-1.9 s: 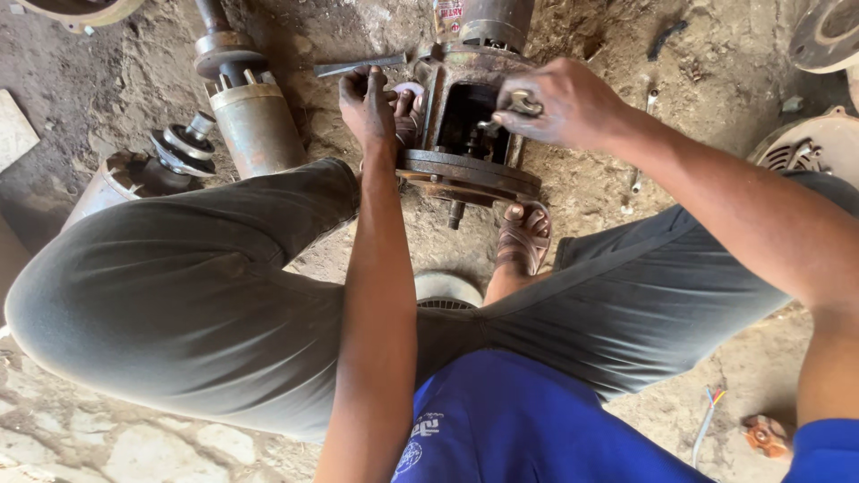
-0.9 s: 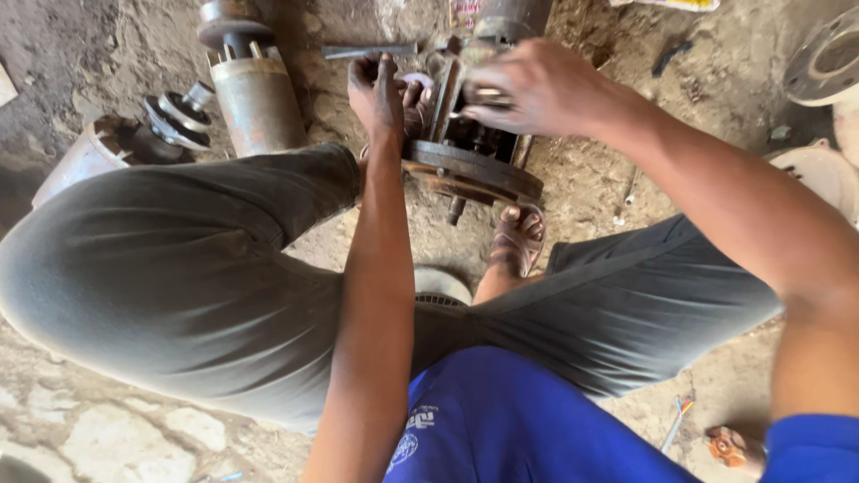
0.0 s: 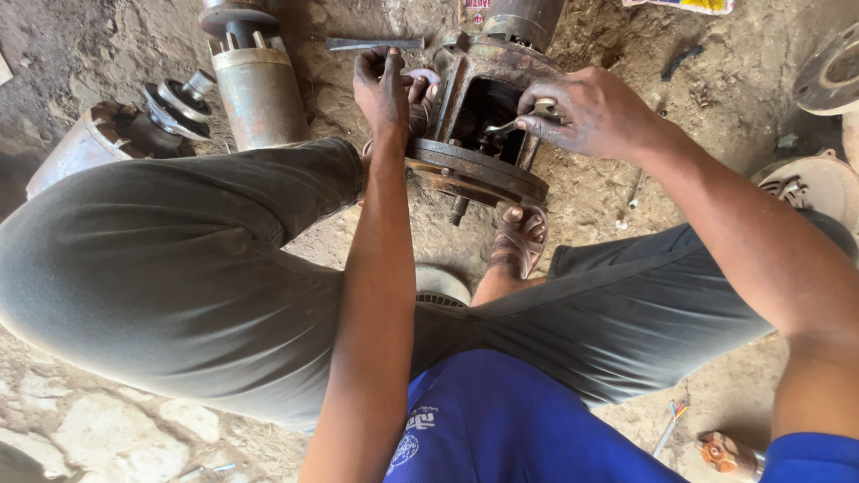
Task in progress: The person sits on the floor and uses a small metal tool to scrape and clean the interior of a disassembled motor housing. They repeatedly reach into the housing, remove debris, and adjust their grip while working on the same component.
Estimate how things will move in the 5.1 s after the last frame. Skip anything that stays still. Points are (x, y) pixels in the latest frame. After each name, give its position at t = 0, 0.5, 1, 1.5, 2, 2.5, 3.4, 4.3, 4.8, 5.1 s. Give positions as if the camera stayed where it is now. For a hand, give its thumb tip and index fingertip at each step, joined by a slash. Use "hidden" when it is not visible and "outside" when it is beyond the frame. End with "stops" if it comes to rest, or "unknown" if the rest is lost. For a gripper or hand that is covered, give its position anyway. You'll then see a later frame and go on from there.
small metal wrench: (521, 121) (519, 126) (481, 99) (481, 57) (532, 119) (529, 131) (470, 60) (473, 103) (537, 93) (526, 118)
left hand: (393, 38)/(388, 42) (395, 38)/(390, 40) (395, 30)/(389, 33) (448, 145)/(413, 125) (382, 126)/(385, 128) (436, 96)/(423, 99) (418, 96)/(402, 101) (423, 98)/(410, 95) stops
right hand: (526, 125)/(530, 107) (526, 130)/(528, 114) (472, 118)/(481, 95) (468, 55)/(490, 32) (545, 119)/(546, 112) (548, 137)/(542, 126) (456, 67)/(469, 63) (469, 114)/(470, 98) (553, 86)/(555, 81) (536, 122)/(534, 109)

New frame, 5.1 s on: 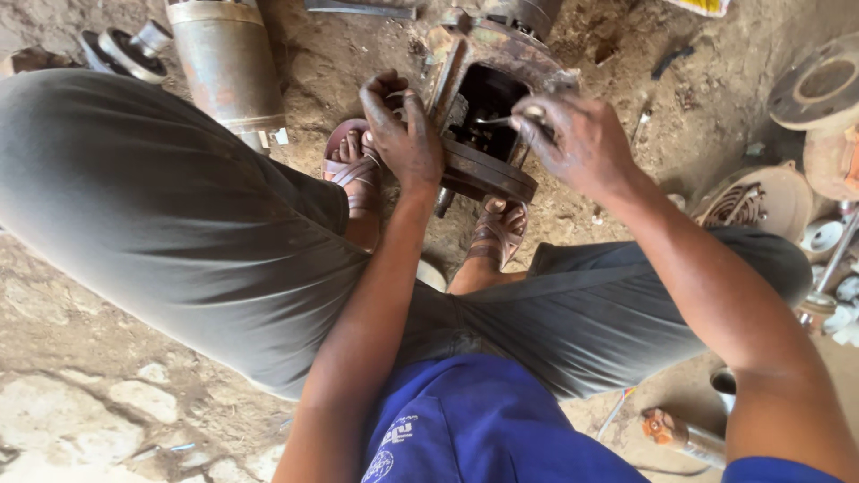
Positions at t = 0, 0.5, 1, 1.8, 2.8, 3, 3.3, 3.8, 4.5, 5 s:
small metal wrench: (514, 119) (451, 64) (519, 111) (438, 55) (522, 118) (518, 102) (450, 48) (512, 102) (519, 111) (520, 112)
right hand: (524, 125)/(522, 111) (441, 61)/(447, 55) (524, 113)/(527, 103) (457, 58)/(464, 61) (536, 117)/(534, 114) (508, 103)/(507, 92) (439, 55)/(453, 58) (516, 103)/(513, 89) (519, 120)/(515, 103) (526, 111)/(521, 107)

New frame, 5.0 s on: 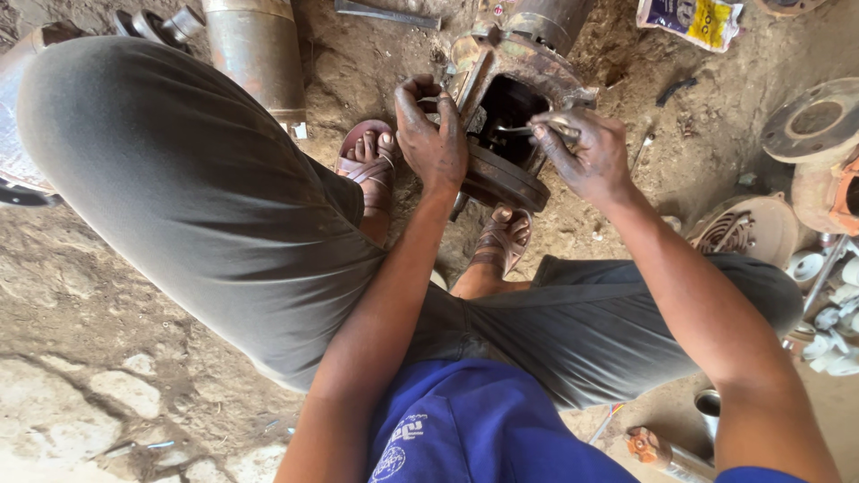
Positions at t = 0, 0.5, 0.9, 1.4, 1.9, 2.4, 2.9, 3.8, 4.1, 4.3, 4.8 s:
small metal wrench: (533, 129) (452, 86) (543, 115) (535, 131) (461, 74) (536, 126) (528, 131) (527, 133) (455, 103) (500, 83) (533, 136)
left hand: (443, 96)/(429, 83) (427, 104)/(421, 84) (438, 101)/(429, 87) (437, 97)/(428, 84) (448, 95)/(421, 84) (438, 97)/(429, 86) (434, 98)/(426, 85) (435, 98)/(425, 86) (430, 97)/(421, 82) (433, 96)/(420, 85) (437, 99)/(424, 83)
right hand: (539, 128)/(534, 124) (457, 86)/(466, 86) (546, 115)/(549, 105) (537, 136)/(535, 128) (455, 74)/(458, 57) (544, 125)/(548, 117) (524, 136)/(523, 127) (538, 138)/(541, 132) (465, 109)/(468, 95) (486, 89)/(503, 87) (544, 143)/(550, 137)

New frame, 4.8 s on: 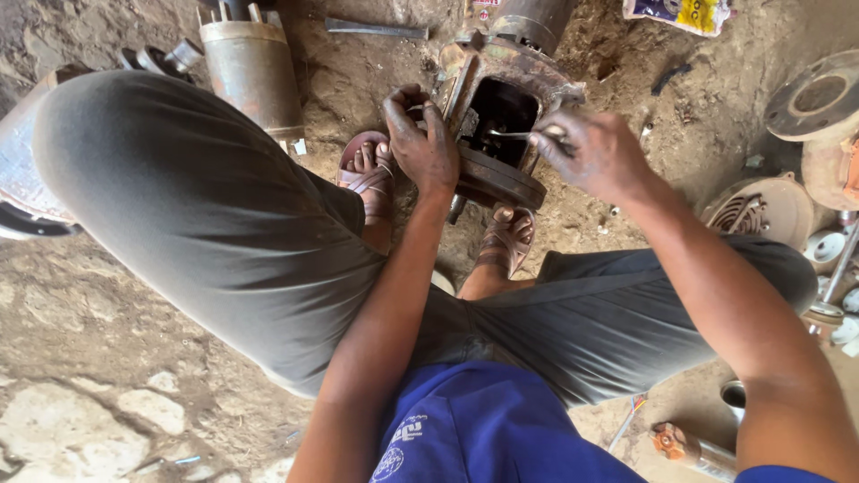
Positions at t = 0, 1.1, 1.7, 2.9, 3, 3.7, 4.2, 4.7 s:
small metal wrench: (526, 134) (518, 133) (523, 84) (443, 87) (478, 80) (528, 136) (442, 79) (523, 119)
right hand: (538, 141)/(543, 134) (525, 136)/(528, 126) (521, 77)/(541, 67) (450, 96)/(456, 98) (463, 87)/(475, 88) (538, 138)/(535, 131) (459, 91)/(465, 86) (522, 117)/(531, 95)

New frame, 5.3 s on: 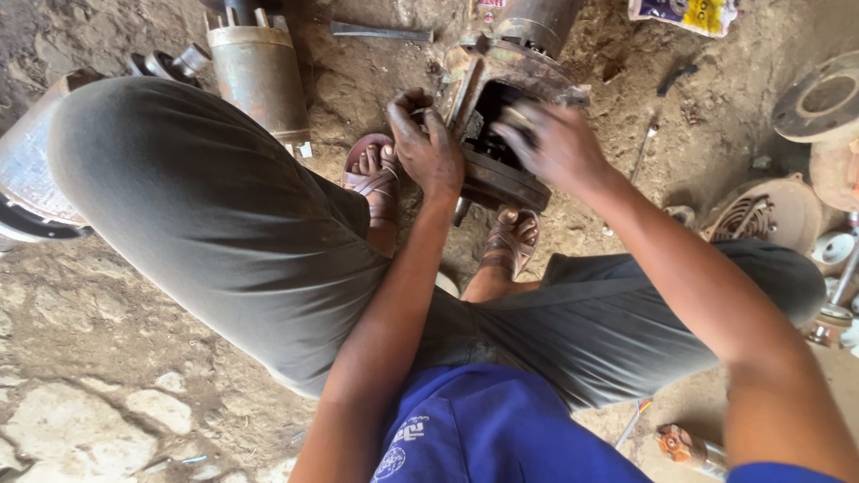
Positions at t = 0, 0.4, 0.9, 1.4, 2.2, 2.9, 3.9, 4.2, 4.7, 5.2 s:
small metal wrench: (513, 121) (522, 83) (524, 135) (499, 80) (450, 84) (520, 141) (464, 111) (525, 107) (512, 121) (536, 114)
left hand: (430, 113)/(421, 98) (426, 107)/(394, 95) (430, 110)/(420, 95) (431, 111)/(417, 96) (426, 114)/(415, 93) (429, 116)/(420, 100) (427, 114)/(414, 96) (431, 111)/(419, 98) stops
right hand: (503, 132)/(508, 125) (507, 82)/(512, 73) (520, 139)/(521, 130) (485, 66)/(489, 75) (447, 89)/(454, 81) (512, 146)/(518, 131) (474, 115)/(467, 101) (511, 108)/(523, 86) (503, 132)/(510, 105) (529, 113)/(542, 106)

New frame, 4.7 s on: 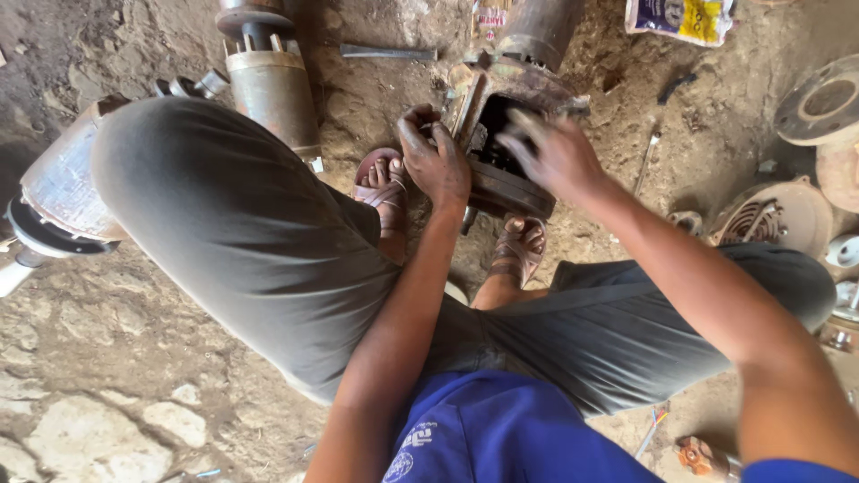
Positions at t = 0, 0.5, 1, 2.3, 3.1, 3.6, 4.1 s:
small metal wrench: (517, 133) (540, 126) (493, 119) (531, 149) (450, 119) (526, 156) (442, 126)
left hand: (438, 129)/(430, 113) (439, 128)/(430, 114) (439, 124)/(428, 111) (442, 124)/(430, 111) (434, 133)/(424, 118) (430, 135)/(425, 122) (427, 131)/(413, 123)
right hand: (508, 144)/(514, 117) (533, 125)/(546, 117) (492, 131)/(500, 110) (526, 154)/(531, 147) (458, 120)/(467, 123) (528, 152)/(534, 139) (450, 121)/(460, 124)

